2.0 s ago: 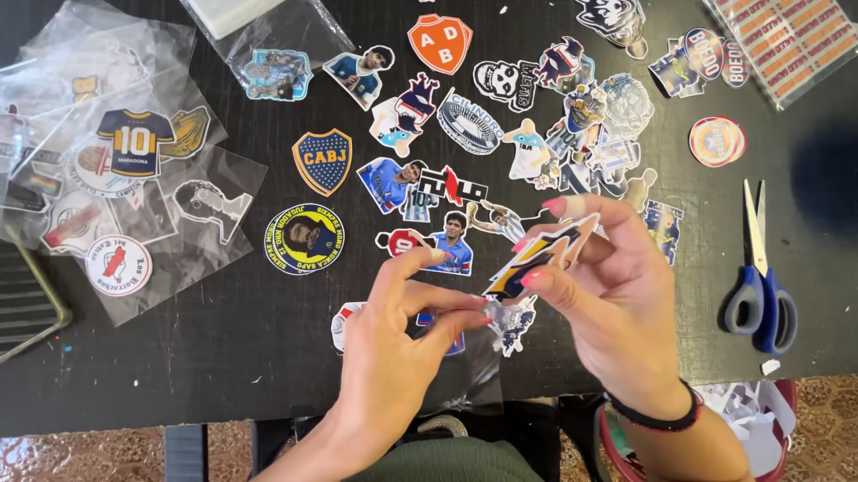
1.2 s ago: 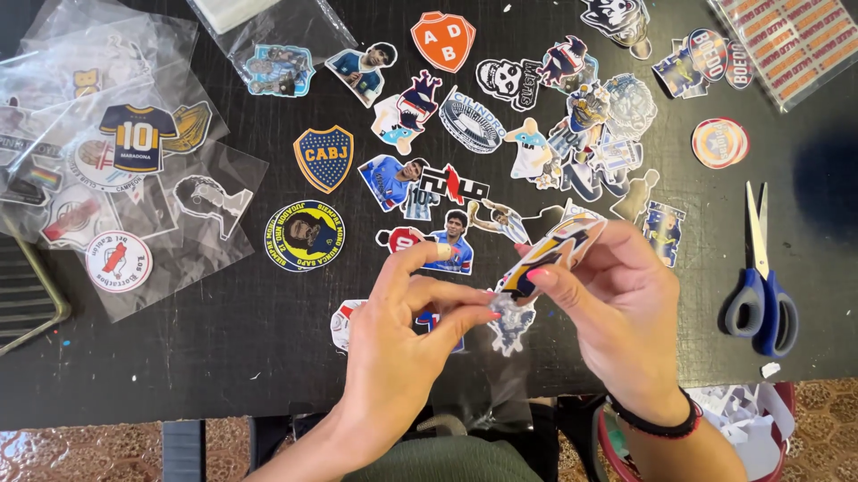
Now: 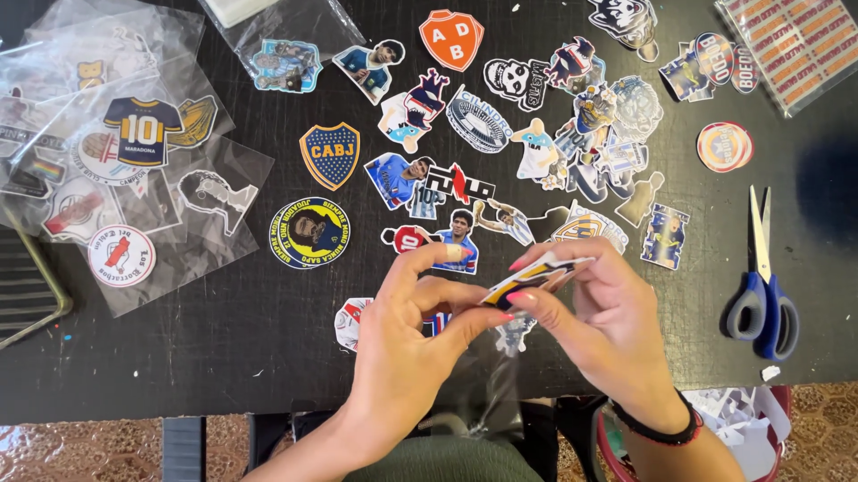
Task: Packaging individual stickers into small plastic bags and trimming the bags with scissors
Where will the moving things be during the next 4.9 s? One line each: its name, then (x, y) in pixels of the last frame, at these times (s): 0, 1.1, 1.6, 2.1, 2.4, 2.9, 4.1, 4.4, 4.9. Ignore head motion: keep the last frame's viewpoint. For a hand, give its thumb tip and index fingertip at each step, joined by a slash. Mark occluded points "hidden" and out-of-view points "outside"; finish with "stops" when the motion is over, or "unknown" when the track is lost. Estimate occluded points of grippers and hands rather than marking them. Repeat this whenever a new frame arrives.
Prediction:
stack of blue-and-yellow footballer stickers: (534, 281) (479, 336) (496, 333) (512, 330) (530, 297) (521, 301) (342, 355) (301, 367) (306, 352)
small clear plastic bag: (483, 368) (478, 362) (482, 342) (512, 331) (533, 290) (549, 284) (317, 329) (282, 325) (270, 302)
left hand: (503, 315)/(465, 260) (473, 307)/(460, 267) (485, 362)/(458, 259) (448, 354)/(450, 285) (433, 363)/(407, 253) (439, 326)/(435, 283) (289, 326)/(278, 307) (262, 290)/(240, 275) (195, 284)/(145, 268)
right hand: (518, 298)/(533, 268) (512, 329)/(497, 314) (511, 374)/(502, 360) (601, 313)/(573, 305) (658, 279)/(653, 265) (658, 250)/(671, 247) (442, 287)/(429, 254) (331, 84)/(304, 69) (308, 18)/outside

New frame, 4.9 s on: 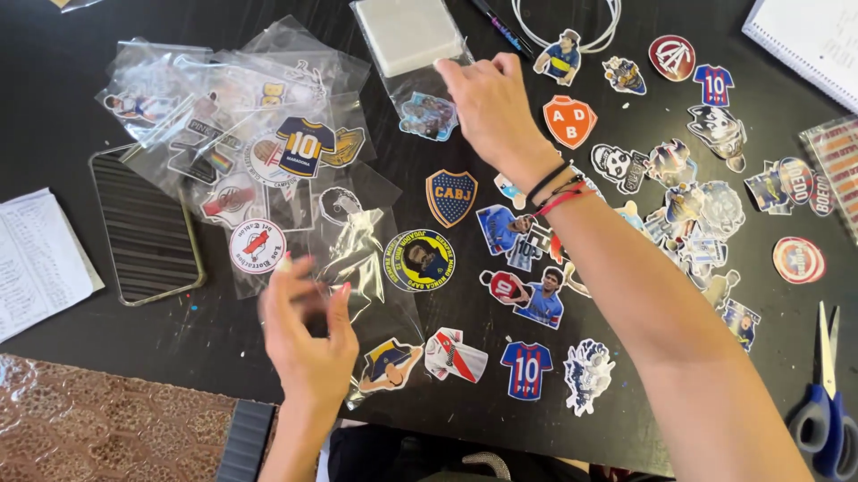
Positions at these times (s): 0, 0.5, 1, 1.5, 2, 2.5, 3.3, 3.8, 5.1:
small clear plastic bag: hidden hidden hidden hidden hidden hidden (567, 228) (579, 370) (556, 386)
pack of clear plastic bags: (413, 51) (417, 43) (416, 27) (398, 10) (398, 15) (397, 24) (403, 67) stops
left hand: (341, 286)/(307, 264) (430, 115)/(440, 88) (414, 51)/(412, 29) (408, 39)/(406, 38) (417, 42)/(408, 23) (394, 101)/(385, 26) (477, 118)/(512, 73) (506, 366)/(498, 345) (474, 373)/(438, 364)
right hand: (462, 85)/(439, 67) (492, 96)/(486, 71) (444, 103)/(427, 59) (407, 27)/(396, 42) (410, 54)/(410, 52) (405, 39)/(402, 64) (643, 239)/(624, 233) (696, 371)/(695, 361) (643, 370)/(677, 368)

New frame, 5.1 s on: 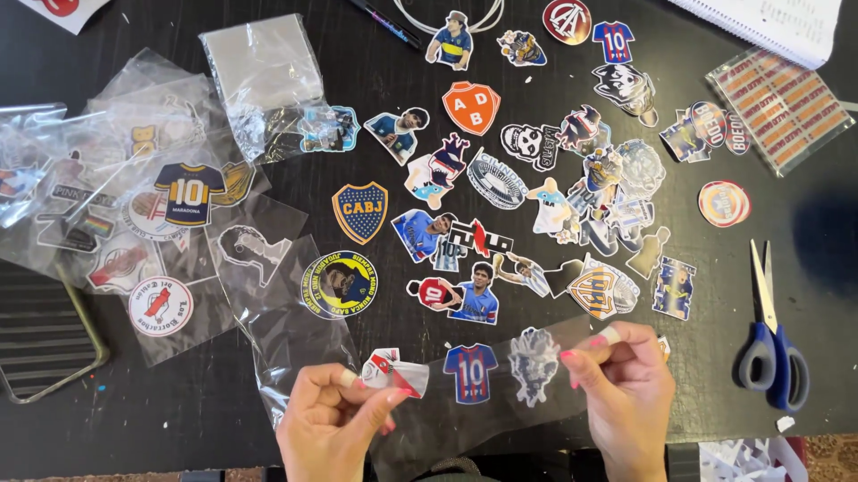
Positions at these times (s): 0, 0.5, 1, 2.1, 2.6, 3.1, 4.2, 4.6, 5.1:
small clear plastic bag: (483, 388) (484, 378) (462, 416) (394, 399) (424, 422) (405, 399) (472, 341) (479, 361) (497, 363)
curly-haired footballer sticker in blue jersey: (476, 295) (476, 295) (476, 295) (476, 295) (428, 245) (417, 245) (519, 287) (497, 330) (520, 336)
left hand: (399, 391)/(360, 390) (383, 380)/(349, 372) (406, 396)/(408, 393) (383, 397)/(374, 375) (426, 396)/(416, 374) (398, 389)/(390, 362) (456, 329)/(432, 314) (477, 326)/(453, 303) (503, 325)/(449, 325)
right hand: (568, 353)/(601, 344) (580, 350)/(600, 336) (562, 378)/(604, 311) (471, 321)/(477, 265) (415, 264)/(437, 253) (425, 260)/(392, 192) (529, 279)/(526, 273) (508, 327)/(503, 325) (524, 342)/(520, 336)

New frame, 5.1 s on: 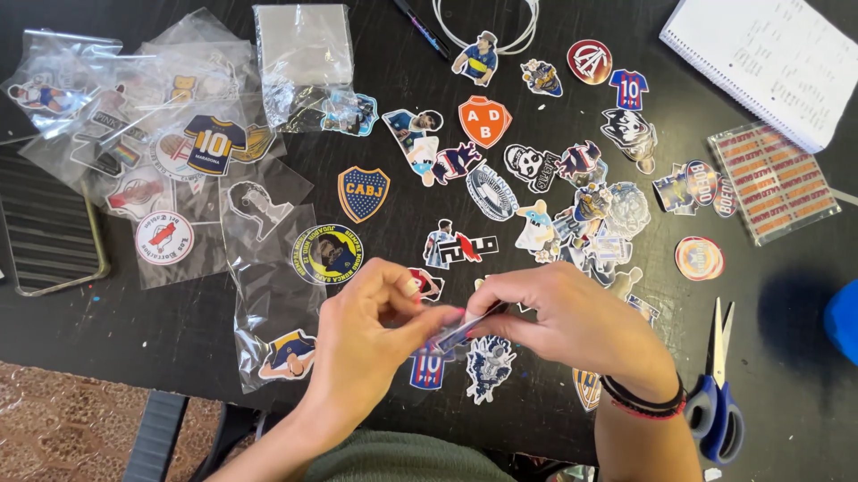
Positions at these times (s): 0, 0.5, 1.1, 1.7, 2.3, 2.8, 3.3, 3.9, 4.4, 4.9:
small clear plastic bag: (277, 301) (277, 301) (277, 301) (277, 301) (277, 301) (277, 301) (277, 301) (276, 281) (444, 314) (471, 287)
small clear plastic bag: (445, 345) (457, 300) (457, 289) (444, 323) (429, 365) (429, 329) (448, 345) (466, 395) (453, 317) (477, 294)
curly-haired footballer sticker in blue jersey: (469, 325) (526, 273) (501, 270) (460, 306) (444, 303) (420, 366) hidden hidden (450, 357) (463, 332)
left hand: (459, 314)/(411, 304) (445, 295)/(416, 263) (444, 300)/(420, 255) (449, 318)/(442, 271) (427, 307)/(401, 273) (433, 354)/(388, 271) (442, 384)/(433, 333) (247, 253)/(211, 240) (449, 315)/(405, 250) (440, 291)/(415, 246)
right hand: (474, 333)/(471, 328) (532, 277)/(518, 266) (520, 277)/(532, 253) (511, 300)/(477, 274) (455, 305)/(466, 275) (466, 332)/(445, 323) (469, 362)/(453, 284) (514, 350)/(510, 311) (489, 287)/(500, 272) (510, 271)/(528, 234)

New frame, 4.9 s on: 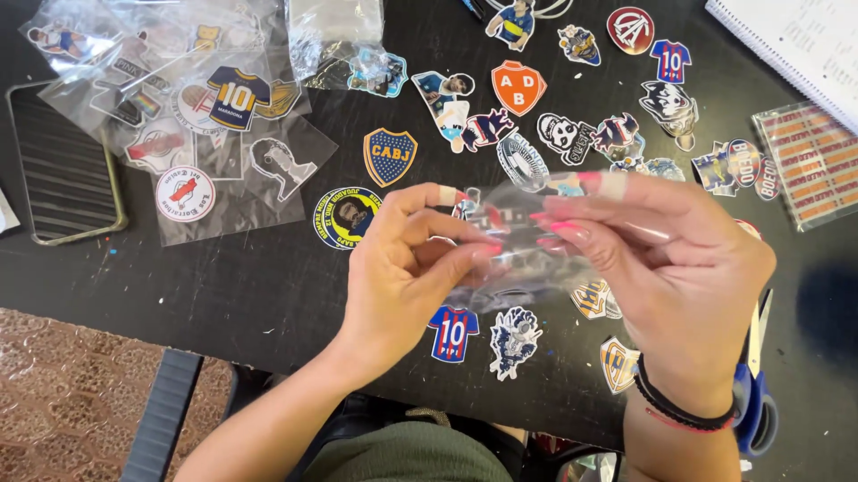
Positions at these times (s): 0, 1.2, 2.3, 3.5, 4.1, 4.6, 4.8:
small clear plastic bag: (516, 248) (514, 213) (547, 241) (544, 236) (491, 199) stops
small clear plastic bag: (523, 254) (515, 221) (537, 254) (546, 243) (492, 206) stops
curly-haired footballer sticker in blue jersey: (507, 295) hidden (482, 293) hidden hidden hidden hidden
blue-handled scissors: (753, 375) (753, 375) (753, 375) (753, 375) (753, 375) (741, 361) (758, 362)
left hand: (480, 253)/(455, 205) (457, 233)/(437, 201) (481, 331)/(498, 288) (521, 265)/(547, 257) (468, 211)/(492, 213) (466, 217)/(488, 211) (462, 210)/(489, 207)
right hand: (566, 227)/(587, 188) (586, 196)/(634, 117) (660, 194)/(704, 144) (612, 198)/(639, 146) (733, 427)/(758, 437) (732, 406)/(759, 435) (762, 415)/(751, 425)

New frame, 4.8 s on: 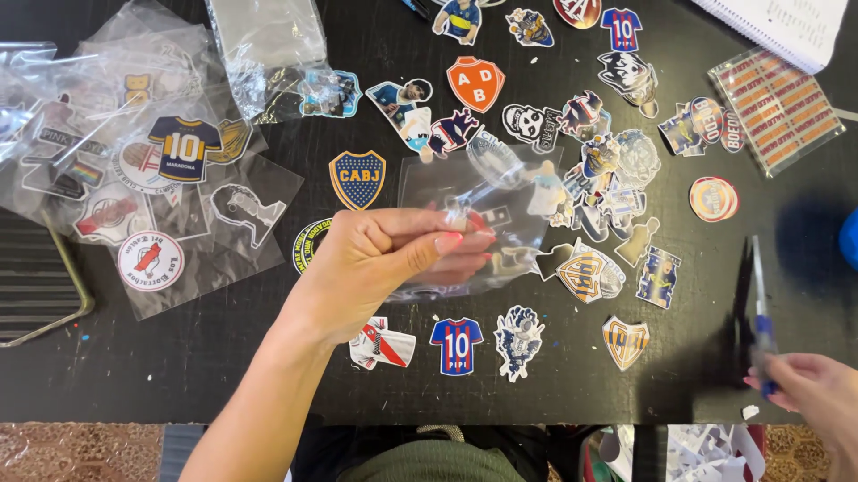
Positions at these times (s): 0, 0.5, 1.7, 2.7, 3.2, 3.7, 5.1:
small clear plastic bag: (476, 225) (466, 221) (507, 273) (518, 285) (529, 280) (526, 293) (350, 295)
small clear plastic bag: (479, 230) (468, 226) (507, 279) (518, 291) (530, 286) (526, 299) (353, 298)
blue-handled scissors: (761, 324) (798, 356) (602, 398) (600, 370) (589, 376) (585, 358) (640, 286)
left hand: (452, 237)/(478, 226) (447, 235)/(472, 235) (452, 287)/(483, 275) (463, 293)/(490, 284) (482, 304)/(517, 285) (497, 320)/(530, 300) (311, 281)/(332, 252)
right hand: (762, 355)/(753, 366) (819, 348)/(790, 353) (611, 387)/(670, 347) (617, 355)/(659, 337) (602, 359)/(676, 335) (599, 344)/(631, 331) (636, 288)/(646, 298)

